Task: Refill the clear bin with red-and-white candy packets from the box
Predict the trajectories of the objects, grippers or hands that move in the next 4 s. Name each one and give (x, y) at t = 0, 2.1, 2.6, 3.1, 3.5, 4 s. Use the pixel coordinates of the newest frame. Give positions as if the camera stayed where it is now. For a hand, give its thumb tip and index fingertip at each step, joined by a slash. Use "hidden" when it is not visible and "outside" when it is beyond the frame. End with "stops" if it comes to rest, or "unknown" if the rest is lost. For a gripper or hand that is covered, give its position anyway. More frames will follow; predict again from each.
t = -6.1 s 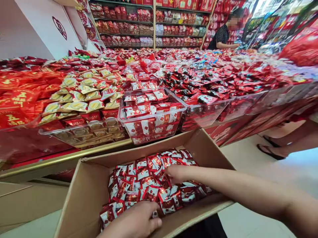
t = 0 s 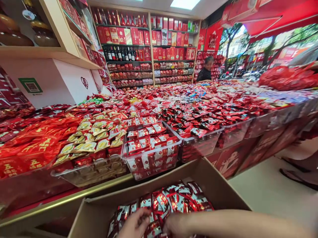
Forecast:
red-and-white candy packet: hidden (159, 129) (161, 138) hidden hidden hidden
right hand: outside (164, 129)/(164, 129) (166, 131)/(165, 133) (155, 165)/(154, 169) (192, 216)/(179, 202) (158, 204)/(160, 209)

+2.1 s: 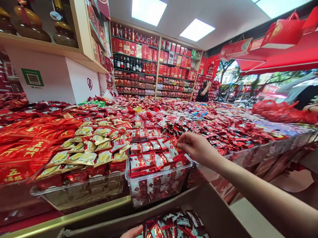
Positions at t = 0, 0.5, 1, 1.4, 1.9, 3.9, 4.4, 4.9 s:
red-and-white candy packet: (172, 147) (169, 155) hidden hidden hidden hidden hidden hidden
red-and-white candy packet: hidden hidden hidden hidden outside (158, 144) (160, 155) hidden
right hand: (178, 147)/(178, 148) (176, 149)/(174, 151) (171, 193)/(167, 198) outside outside (160, 149)/(158, 140) (163, 155)/(160, 154) (163, 156)/(158, 153)

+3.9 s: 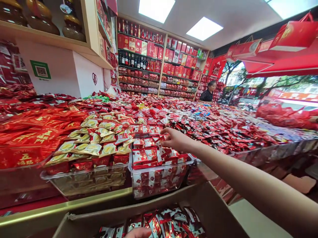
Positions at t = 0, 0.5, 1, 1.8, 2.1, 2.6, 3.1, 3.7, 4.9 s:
red-and-white candy packet: (160, 139) (162, 151) hidden hidden hidden hidden hidden hidden hidden
red-and-white candy packet: hidden hidden hidden hidden outside (147, 236) (149, 235) (153, 235) (140, 150)
right hand: (162, 145)/(161, 136) (164, 151)/(162, 150) (165, 151)/(160, 148) outside (156, 236)/outside (163, 227)/(155, 226) (163, 227)/(163, 235) (161, 228)/(158, 233) (146, 148)/(147, 148)

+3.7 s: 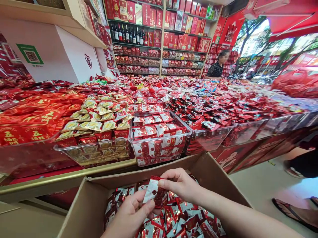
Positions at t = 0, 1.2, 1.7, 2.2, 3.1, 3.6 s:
red-and-white candy packet: (155, 191) (140, 128) stops
right hand: (158, 184)/(157, 188) (143, 125)/(145, 125) (140, 126)/(141, 127) (150, 228)/(145, 222) outside (151, 183)/(152, 192)

